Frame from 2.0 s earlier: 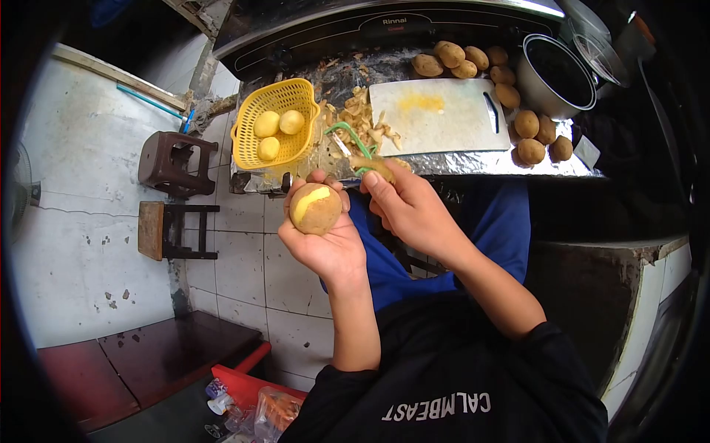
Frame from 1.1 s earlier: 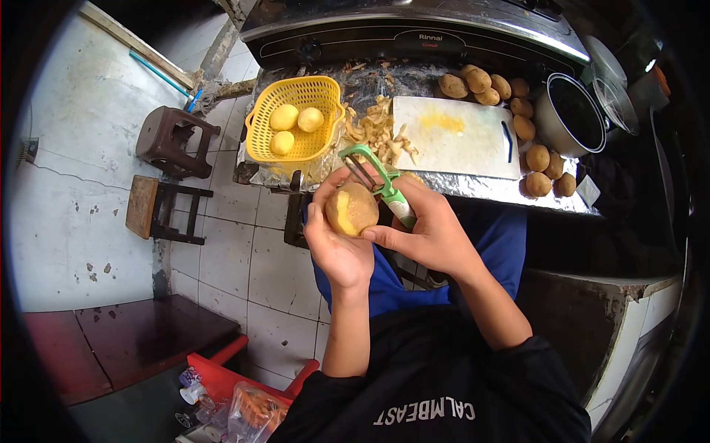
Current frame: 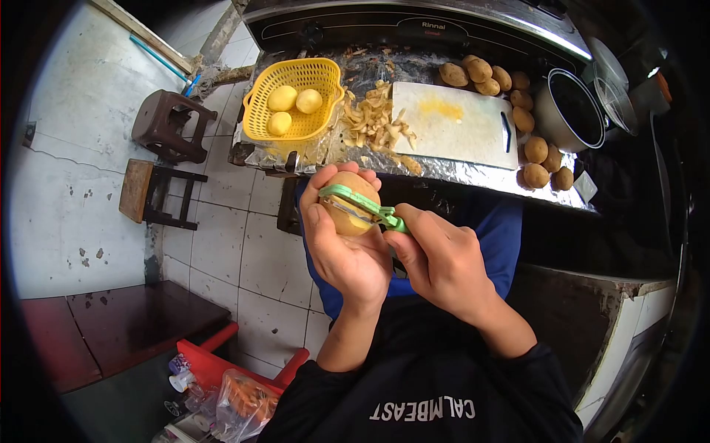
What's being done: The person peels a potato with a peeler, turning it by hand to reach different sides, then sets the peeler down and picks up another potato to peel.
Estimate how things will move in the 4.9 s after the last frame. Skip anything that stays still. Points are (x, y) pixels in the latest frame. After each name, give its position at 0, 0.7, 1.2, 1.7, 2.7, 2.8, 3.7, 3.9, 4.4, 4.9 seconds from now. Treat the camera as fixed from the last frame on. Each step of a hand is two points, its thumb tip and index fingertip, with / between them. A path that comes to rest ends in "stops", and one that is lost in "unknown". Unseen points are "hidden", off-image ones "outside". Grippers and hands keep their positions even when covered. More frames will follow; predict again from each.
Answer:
partly peeled potato: (351, 204) (335, 223) (356, 231) (339, 235) (339, 202) (344, 204) (348, 179) (336, 174) (335, 186) (333, 214)
green peeler: (371, 210) (365, 227) (380, 210) (360, 201) (373, 175) (375, 174) (386, 141) (400, 114) (365, 168) (353, 192)
left hand: (309, 208)/(331, 165) (283, 230)/(314, 179) (307, 235)/(344, 180) (291, 231)/(288, 176) (297, 184)/(304, 143) (302, 187)/(305, 142) (317, 168)/(326, 129) (308, 164)/(321, 134) (299, 173)/(331, 154) (299, 202)/(330, 181)
right hand: (388, 238)/(396, 217) (387, 251)/(398, 228) (404, 242)/(414, 213) (390, 236)/(399, 208) (387, 199)/(406, 202) (391, 200)/(411, 201) (377, 177)/(394, 173) (384, 144)/(391, 147) (383, 188)/(396, 178) (366, 221)/(388, 216)

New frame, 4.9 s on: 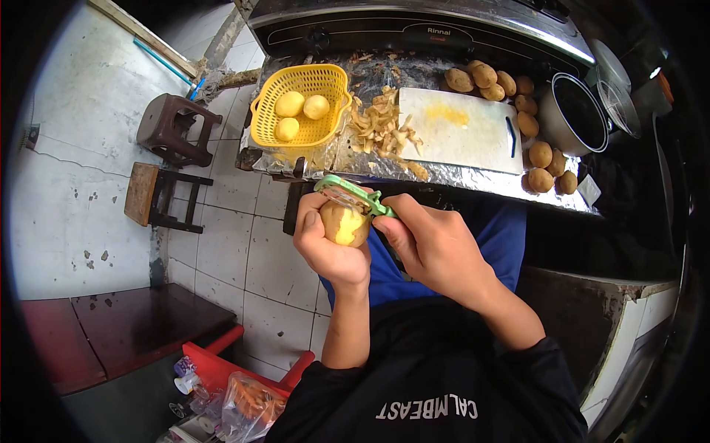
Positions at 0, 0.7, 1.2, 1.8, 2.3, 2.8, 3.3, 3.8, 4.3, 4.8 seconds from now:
partly peeled potato: (344, 221) (330, 237) (342, 206) (344, 177) (340, 191) (335, 200) (343, 211) (333, 209) (331, 196) (316, 185)
green peeler: (364, 200) (360, 204) (374, 154) (383, 102) (360, 178) (360, 192) (371, 179) (368, 184) (375, 162) (392, 107)
left hand: (310, 210)/(341, 189) (281, 239)/(314, 205) (303, 195)/(341, 159) (311, 167)/(341, 153) (308, 174)/(336, 160) (301, 192)/(326, 172) (300, 205)/(330, 182) (291, 209)/(326, 179) (296, 190)/(331, 167) (285, 182)/(312, 159)
right hand: (376, 229)/(398, 224) (374, 234)/(399, 229) (380, 183)/(394, 190) (379, 123)/(390, 124) (377, 198)/(402, 195) (375, 215)/(401, 215) (384, 202)/(405, 203) (382, 208)/(400, 210) (392, 176)/(390, 188) (396, 125)/(405, 111)

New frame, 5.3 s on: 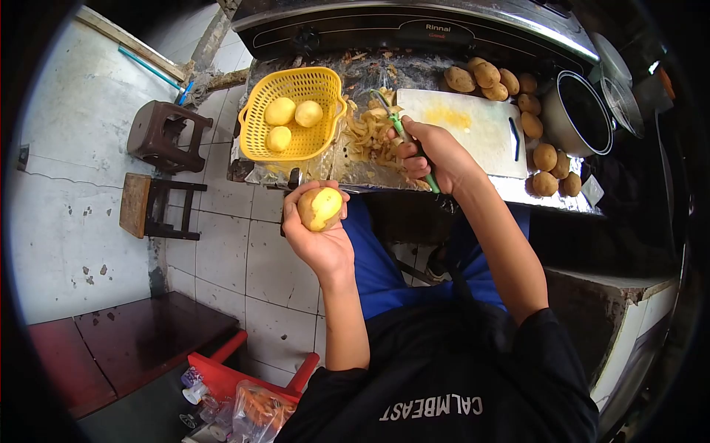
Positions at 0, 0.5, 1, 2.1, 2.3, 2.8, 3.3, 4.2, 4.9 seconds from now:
partly peeled potato: (319, 208) (371, 168) (384, 169) (370, 208) (364, 199) (328, 184) (331, 186) (354, 195) (352, 215)
green peeler: (399, 128) (393, 123) (426, 111) (410, 175) (407, 160) (399, 117) (399, 123) (379, 193) (369, 228)
left hand: (291, 205)/(314, 184) (370, 135)/(374, 135) (373, 141)/(374, 138) (314, 202)/(363, 170) (302, 194)/(356, 158) (285, 177)/(320, 144) (294, 180)/(325, 153) (319, 195)/(346, 152) (307, 213)/(344, 180)
right hand: (403, 117)/(386, 140) (414, 130)/(405, 156) (442, 121)/(430, 146) (424, 210)/(434, 184) (422, 197)/(434, 174) (407, 136)/(415, 118) (412, 138)/(419, 122) (397, 222)/(405, 193) (388, 254)/(401, 231)

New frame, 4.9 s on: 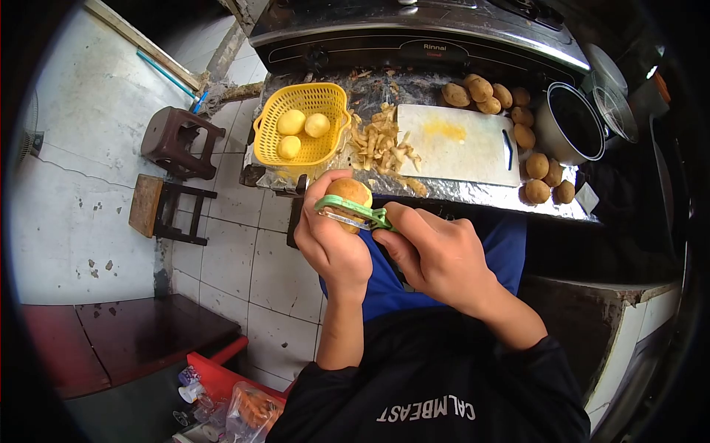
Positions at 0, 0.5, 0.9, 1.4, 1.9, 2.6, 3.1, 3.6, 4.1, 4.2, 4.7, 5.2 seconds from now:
partly peeled potato: (348, 204) (332, 208) (327, 214) (330, 218) (335, 226) (325, 247) (342, 222) (355, 185) (360, 167) (354, 174) (362, 151) (343, 149)
green peeler: (362, 215) (345, 211) (353, 209) (362, 201) (356, 195) (347, 215) (358, 187) (365, 151) (360, 140) (363, 134) (383, 103) (362, 164)
left hand: (310, 198)/(343, 176) (295, 204)/(325, 179) (290, 201)/(321, 179) (288, 209)/(317, 182) (289, 216)/(325, 183) (274, 236)/(314, 202) (299, 203)/(343, 188) (342, 167)/(342, 153) (325, 155)/(368, 122) (328, 147)/(357, 123) (334, 135)/(349, 108) (306, 145)/(337, 130)
right hand: (378, 238)/(389, 218) (370, 243)/(376, 219) (374, 240)/(383, 218) (380, 233)/(393, 220) (379, 225)/(396, 216) (382, 241)/(387, 226) (388, 211)/(397, 202) (392, 170)/(398, 160) (384, 155)/(391, 148) (381, 149)/(389, 144) (379, 125)/(384, 130) (377, 173)/(400, 170)

